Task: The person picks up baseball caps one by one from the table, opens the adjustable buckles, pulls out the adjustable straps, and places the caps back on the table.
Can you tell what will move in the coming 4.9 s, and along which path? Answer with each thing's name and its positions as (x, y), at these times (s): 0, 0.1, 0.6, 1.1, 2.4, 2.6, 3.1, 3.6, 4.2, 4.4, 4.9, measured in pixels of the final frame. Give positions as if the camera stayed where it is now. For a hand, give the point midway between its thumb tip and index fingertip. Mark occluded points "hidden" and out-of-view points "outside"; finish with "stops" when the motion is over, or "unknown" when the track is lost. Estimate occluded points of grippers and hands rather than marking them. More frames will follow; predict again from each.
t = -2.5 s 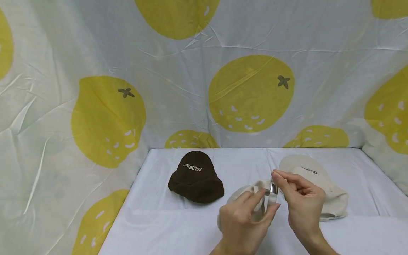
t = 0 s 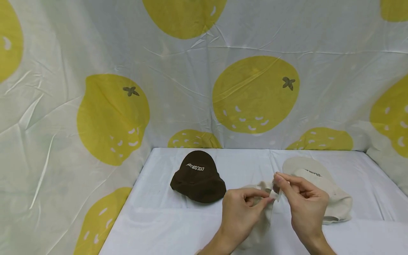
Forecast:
cream baseball cap: (258, 214) (258, 214) (254, 198) (244, 189) (235, 190) (234, 191) (233, 197) (227, 212) stops
left hand: (268, 198) (265, 196) (252, 189) (240, 182) (232, 188) (230, 190) (229, 183) (235, 187) (236, 190) (236, 190) (239, 192)
right hand: (275, 177) (276, 176) (273, 176) (270, 177) (259, 185) (258, 188) (254, 192) (245, 199) (244, 200) (244, 201) (240, 207)

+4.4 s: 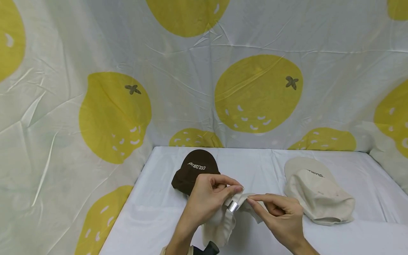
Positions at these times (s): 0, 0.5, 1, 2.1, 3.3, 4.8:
cream baseball cap: (229, 213) (230, 215) (229, 217) (229, 216) (233, 202) (231, 186)
left hand: (238, 190) (241, 192) (244, 197) (241, 192) unknown

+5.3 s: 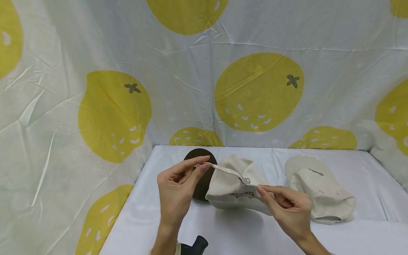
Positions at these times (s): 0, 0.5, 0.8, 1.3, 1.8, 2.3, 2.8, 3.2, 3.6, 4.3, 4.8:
cream baseball cap: (236, 183) (240, 182) (242, 182) (249, 182) (248, 182) (248, 183) (249, 183) (250, 185) stops
left hand: (203, 163) (204, 161) (220, 167) (247, 177) (248, 177) (244, 174) (246, 176) (249, 180) (251, 182) (253, 185) (252, 187)
right hand: (255, 190) (259, 185) (262, 184) (264, 182) (263, 182) (262, 184) (262, 182) (262, 184) (263, 185) (266, 187) (270, 185)

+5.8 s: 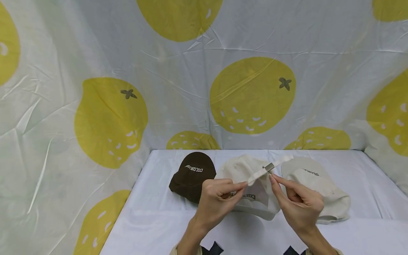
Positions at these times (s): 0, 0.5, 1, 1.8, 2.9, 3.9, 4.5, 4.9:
left hand: (242, 188) (231, 182) (222, 176) (217, 172) (214, 177) (211, 176) (209, 175) (208, 174)

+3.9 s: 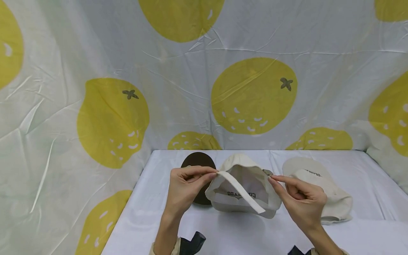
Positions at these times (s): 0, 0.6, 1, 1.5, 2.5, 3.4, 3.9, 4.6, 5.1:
cream baseball cap: (243, 185) (243, 185) (243, 185) (243, 186) (233, 200) (231, 214) (231, 215) (238, 215) (240, 215)
left hand: (212, 176) (210, 175) (209, 174) (209, 181) (214, 175) (221, 184) (222, 185) (230, 186) (235, 188)
right hand: (269, 180) (270, 180) (269, 180) (268, 177) (260, 192) (253, 201) (251, 203) (247, 201) (245, 194)

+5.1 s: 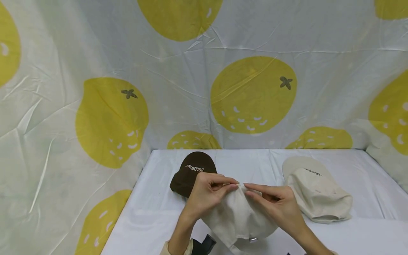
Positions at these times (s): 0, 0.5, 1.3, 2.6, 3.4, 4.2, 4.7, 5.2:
cream baseball cap: (239, 215) (240, 215) (243, 212) (245, 209) (246, 168) (244, 174) (246, 185) (244, 185)
left hand: (235, 187) (237, 189) (232, 187) (233, 181) (237, 145) (233, 152) (233, 171) (232, 176)
right hand: (244, 194) (245, 195) (251, 192) (252, 187) (251, 147) (245, 153) (246, 172) (247, 176)

